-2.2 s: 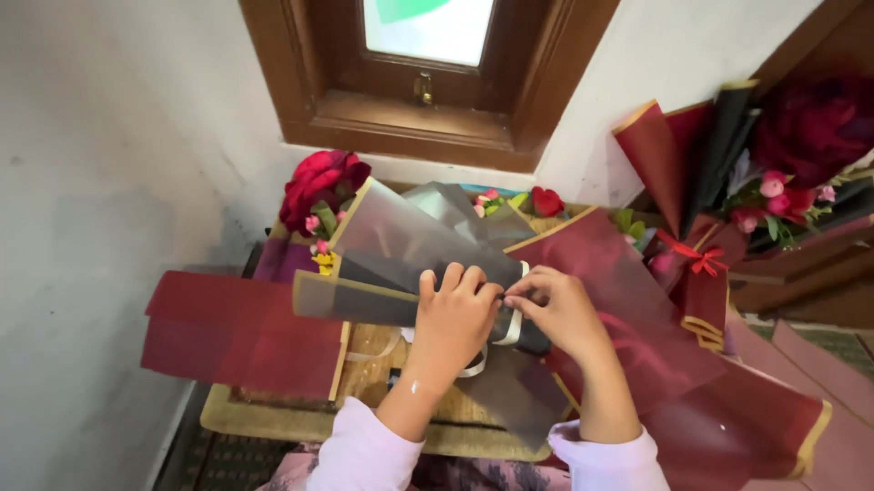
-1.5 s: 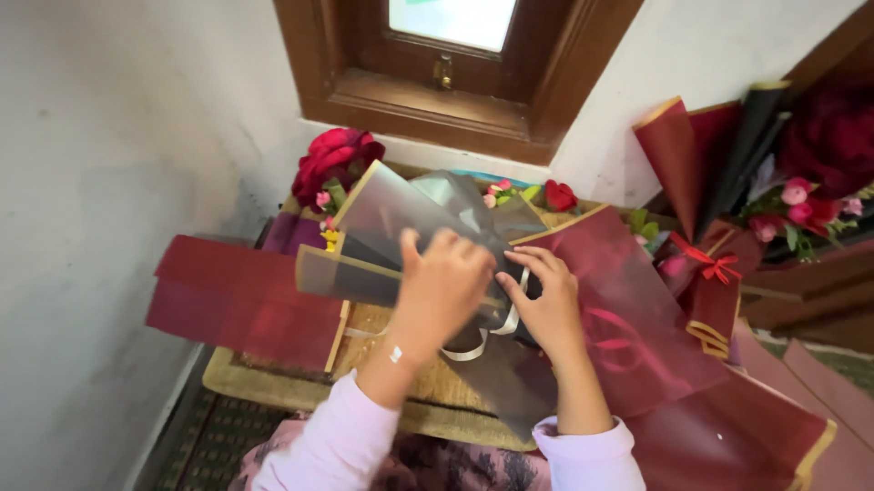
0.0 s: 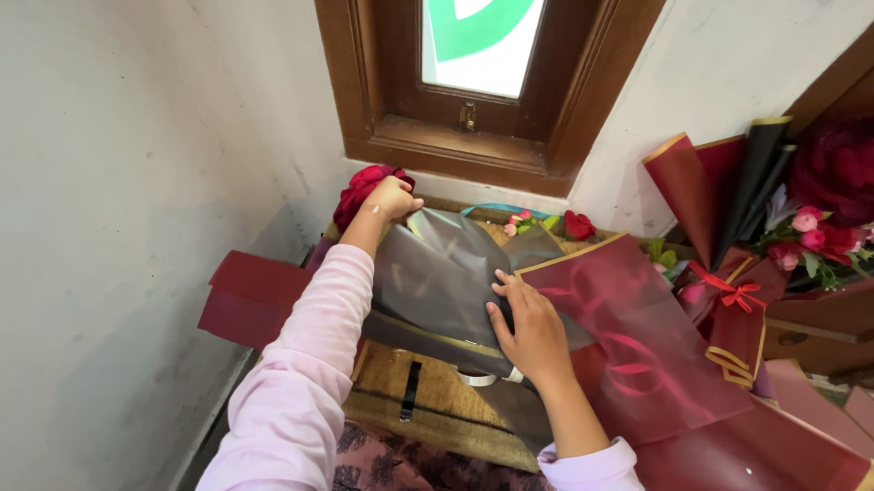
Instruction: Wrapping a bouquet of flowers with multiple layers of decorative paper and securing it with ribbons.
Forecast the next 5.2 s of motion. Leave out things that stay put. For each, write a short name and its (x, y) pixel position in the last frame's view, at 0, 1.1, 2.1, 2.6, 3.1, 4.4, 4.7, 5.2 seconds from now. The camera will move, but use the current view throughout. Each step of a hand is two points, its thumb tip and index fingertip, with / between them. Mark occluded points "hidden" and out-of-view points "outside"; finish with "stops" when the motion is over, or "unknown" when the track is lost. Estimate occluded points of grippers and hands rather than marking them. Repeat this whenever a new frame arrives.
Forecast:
flower bouquet wrapped in grey and maroon paper: (444, 293) (441, 299) (439, 297) (431, 303) (448, 305) (529, 274) (482, 277) (480, 304)
left hand: (426, 206)/(413, 192) (407, 214)/(403, 190) (423, 200)/(399, 195) (412, 211)/(386, 203) (424, 254)/(412, 250) (467, 343)/(460, 300) (474, 307)/(453, 287) (457, 329)/(443, 304)
right hand: (489, 305)/(494, 288) (489, 308)/(496, 311) (456, 357)/(478, 271) (457, 344)/(480, 271) (503, 325)/(523, 262) (493, 332)/(559, 302) (470, 333)/(480, 312) (410, 388)/(415, 361)

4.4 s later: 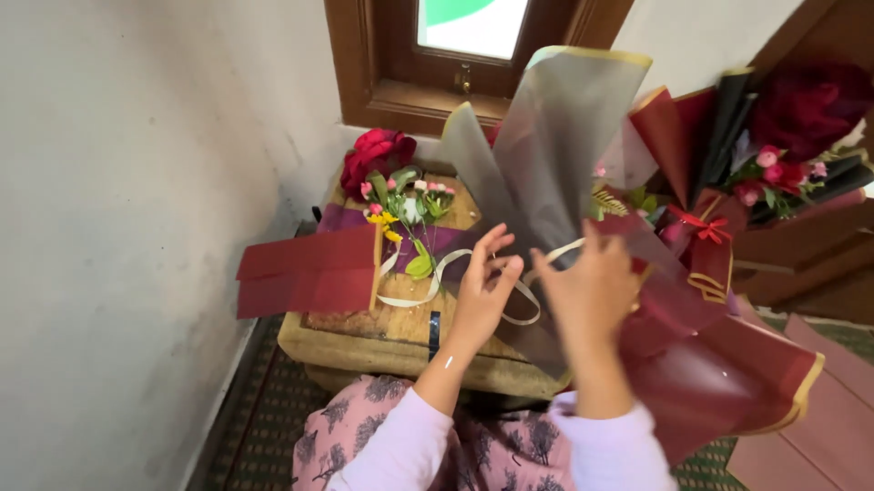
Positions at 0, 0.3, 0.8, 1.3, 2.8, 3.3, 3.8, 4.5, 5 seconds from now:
flower bouquet wrapped in grey and maroon paper: (560, 205) (517, 212) (510, 239) (505, 251) (500, 237) (504, 257) (502, 264) (504, 268) (504, 271)
left hand: (520, 260)/(504, 229) (514, 236)/(484, 226) (487, 265)/(465, 249) (506, 292)/(456, 247) (477, 319)/(475, 316) (477, 333)/(484, 330) (477, 334)/(483, 334) (480, 337)/(482, 338) (484, 342)/(488, 342)
right hand: (530, 257)/(587, 227) (510, 260)/(520, 239) (466, 307)/(468, 284) (531, 287)/(540, 280) (503, 340)/(509, 343) (492, 340)/(501, 340) (483, 362)/(498, 360) (480, 371)/(485, 368) (475, 368)/(504, 360)

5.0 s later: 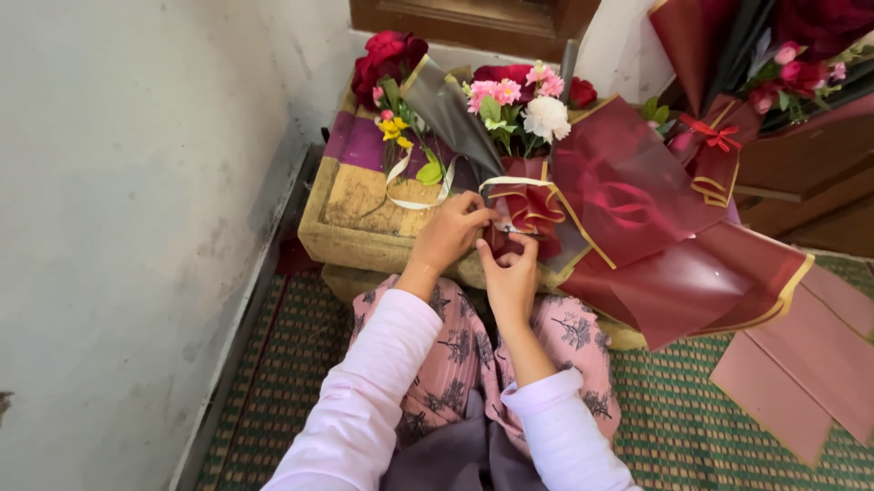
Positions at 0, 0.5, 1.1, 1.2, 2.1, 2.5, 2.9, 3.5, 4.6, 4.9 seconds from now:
flower bouquet wrapped in grey and maroon paper: (511, 153) (513, 153) (521, 148) (520, 145) (520, 145) (509, 143) (510, 132) (547, 73) stops
left hand: (488, 221)/(492, 222) (483, 224)/(490, 227) (484, 226)/(497, 224) (521, 242)/(528, 244) (532, 150)/(538, 146) (504, 186)/(464, 178) (501, 183)/(468, 175) (513, 158)/(484, 116) stops
right hand: (479, 245)/(507, 242) (488, 245)/(496, 249) (532, 258)/(538, 268) (560, 262)/(572, 265) (593, 187)/(591, 180) (530, 183)/(543, 188) (529, 185)/(550, 182) (537, 158)/(559, 123) (544, 155)/(563, 121) (543, 153)/(562, 120)

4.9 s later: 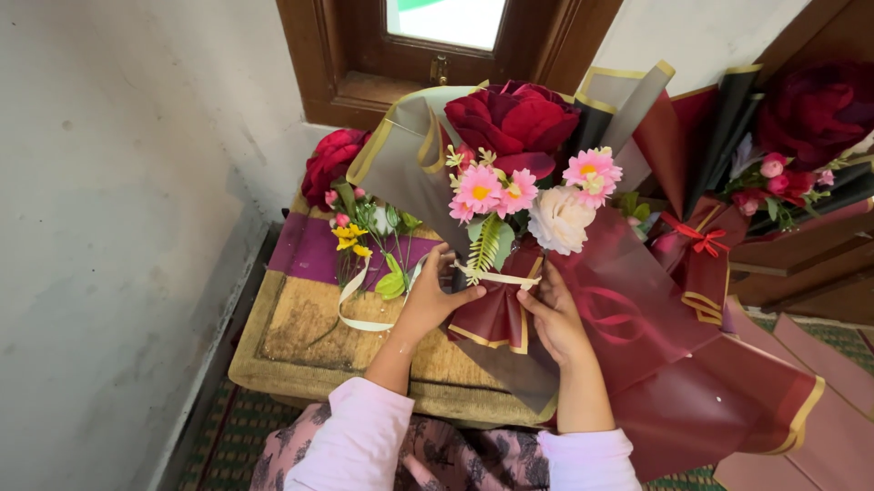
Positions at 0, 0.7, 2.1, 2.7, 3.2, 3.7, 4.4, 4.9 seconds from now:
flower bouquet wrapped in grey and maroon paper: (512, 215) (503, 222) (488, 224) (496, 226) (495, 245) (490, 256) (484, 262) (482, 259)
left hand: (481, 294)/(452, 246) (505, 299)/(460, 253) (499, 296)/(456, 254) (500, 303)/(454, 256) (484, 305)/(444, 277) (478, 313)/(475, 300) (465, 319)/(464, 311) (452, 320)/(455, 310)
right hand: (515, 296)/(533, 255) (489, 301)/(529, 267) (494, 299)/(520, 266) (523, 264)/(597, 225) (533, 261)/(540, 251) (529, 270)/(582, 246) (486, 321)/(512, 310) (486, 323)/(511, 306)

